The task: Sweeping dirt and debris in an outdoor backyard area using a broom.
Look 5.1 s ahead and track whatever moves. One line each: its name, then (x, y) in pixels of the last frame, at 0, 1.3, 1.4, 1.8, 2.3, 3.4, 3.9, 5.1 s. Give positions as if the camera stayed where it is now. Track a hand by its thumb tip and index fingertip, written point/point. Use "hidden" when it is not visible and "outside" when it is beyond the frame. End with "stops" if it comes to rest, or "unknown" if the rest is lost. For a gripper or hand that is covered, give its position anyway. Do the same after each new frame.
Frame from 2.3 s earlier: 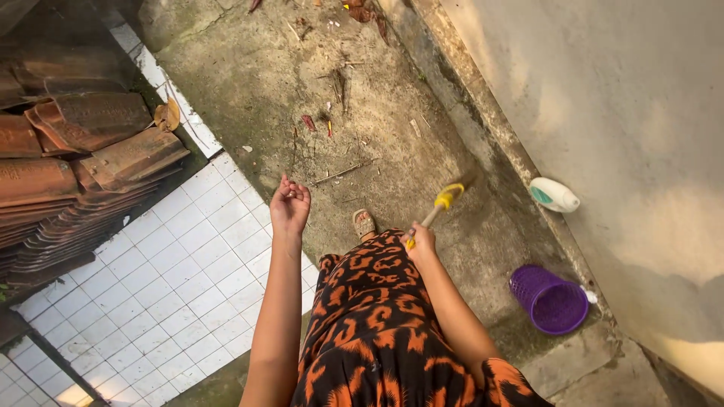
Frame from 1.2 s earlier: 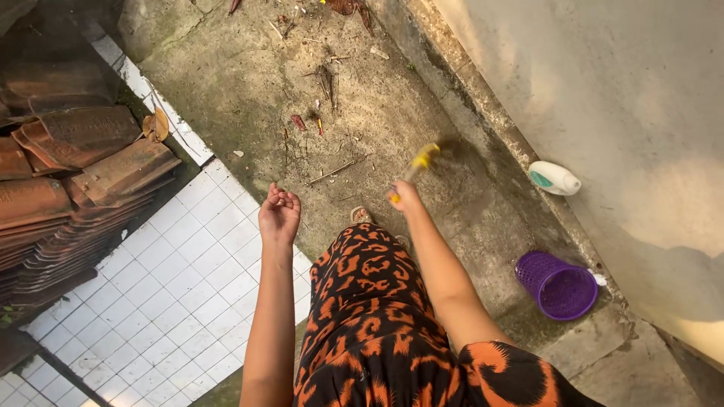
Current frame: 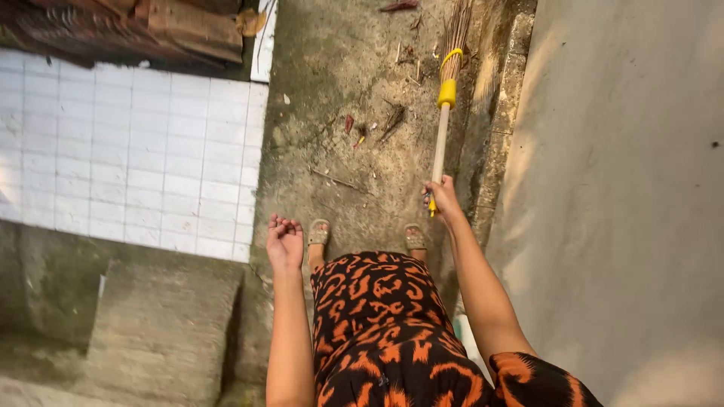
stick broom with yellow collar: (447, 99) (392, 172) (364, 239) (390, 217) (357, 220) (276, 298) (339, 139) (268, 194)
left hand: (283, 226)/(273, 213) (332, 300)/(318, 295) (334, 297)/(319, 290) (332, 302)/(318, 294) (331, 303)/(317, 299) (215, 299)/(205, 295) (206, 334)/(196, 331) (221, 277)/(211, 274)
right hand: (428, 180)/(434, 176) (448, 229)/(447, 216) (425, 264)/(424, 260) (439, 219)/(440, 224) (427, 252)/(424, 246) (321, 289)/(321, 290) (362, 172)/(363, 170) (324, 232)/(322, 234)

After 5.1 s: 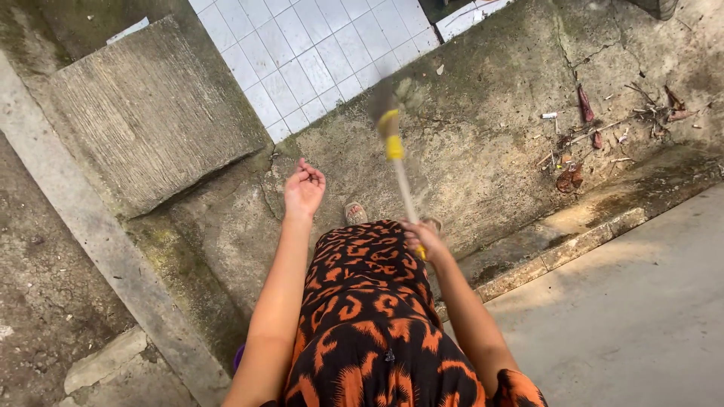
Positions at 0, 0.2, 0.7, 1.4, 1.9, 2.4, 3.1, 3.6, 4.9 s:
stick broom with yellow collar: (395, 151) (346, 177) (576, 113) (542, 162) (565, 73) (494, 45) outside outside outside
left hand: (305, 171)/(299, 159) (332, 151)/(327, 140) (390, 173)/(383, 162) (415, 136)/(409, 125) (419, 110)/(414, 99) (391, 37)/(384, 26) outside outside outside
right hand: (402, 222)/(396, 219) (373, 202)/(369, 206) (551, 156)/(551, 156) (567, 205)/(565, 209) (553, 157)/(551, 152) (514, 89)/(511, 94) (539, 9)/(540, 17) (592, 22)/(593, 26) (573, 18)/(574, 23)

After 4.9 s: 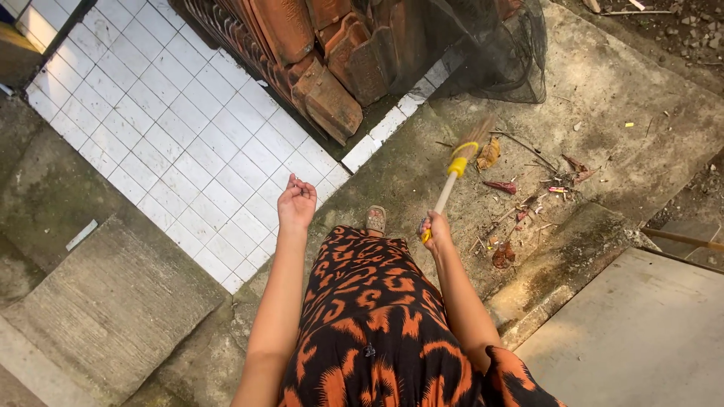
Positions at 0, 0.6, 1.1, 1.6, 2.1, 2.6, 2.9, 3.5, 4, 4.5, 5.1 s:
stick broom with yellow collar: (456, 170) (483, 176) (432, 144) (581, 159) (564, 172) (583, 142) (493, 212) (583, 108) (451, 225) (615, 128) (484, 253)
yellow dry leaf: (489, 154) (518, 150) (543, 148) (573, 143) (603, 139) (661, 119) (661, 119) (677, 128) hidden hidden (645, 154)
tapered dark red husk: (500, 187) (500, 187) (500, 187) (500, 187) (500, 187) (500, 187) (500, 187) (561, 173) hidden hidden hidden
left hand: (300, 187)/(294, 173) (313, 152)/(308, 137) (373, 120)/(372, 106) (458, 103)/(458, 90) (515, 62)/(518, 49) (578, 48)/(585, 44) (600, 43)/(611, 41) outside (622, 30)/(636, 30) (653, 27)/(667, 25) (639, 124)/(654, 124)
right hand: (429, 208)/(431, 213) (466, 211)/(465, 213) (464, 187)/(462, 190) (535, 203)/(538, 202) (552, 211)/(547, 211) (529, 185)/(528, 187) (446, 188)/(445, 191) (549, 87)/(548, 96) (443, 179)/(439, 186) (557, 133)/(550, 138) (480, 207)/(476, 208)

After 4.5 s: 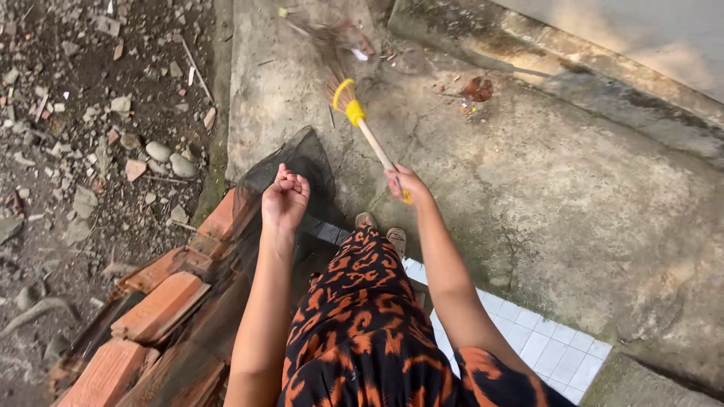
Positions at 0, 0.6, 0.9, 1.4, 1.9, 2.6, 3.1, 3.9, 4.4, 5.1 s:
stick broom with yellow collar: (356, 116) (519, 173) (396, 98) (619, 184) (429, 109) (569, 144) (486, 103) (347, 51) (423, 109) (344, 66)
round brown dry leaf: (477, 89) (477, 89) (486, 61) (268, 34) stops
left hand: (290, 180)/(281, 164) (376, 143)/(369, 126) (410, 137)/(402, 125) (461, 137)/(459, 125) (447, 124)/(449, 122) (455, 130)/(456, 123) (422, 113)/(421, 106) (250, 75)/(248, 69) (232, 84)/(230, 77) (214, 100)/(210, 93)
right hand: (383, 173)/(386, 170) (472, 198)/(472, 197) (422, 160)/(421, 149) (569, 226)/(576, 223) (460, 176)/(458, 161) (534, 185)/(545, 178) (506, 190)/(509, 173) (349, 98)/(354, 102) (392, 144)/(397, 146) (324, 126)/(332, 121)

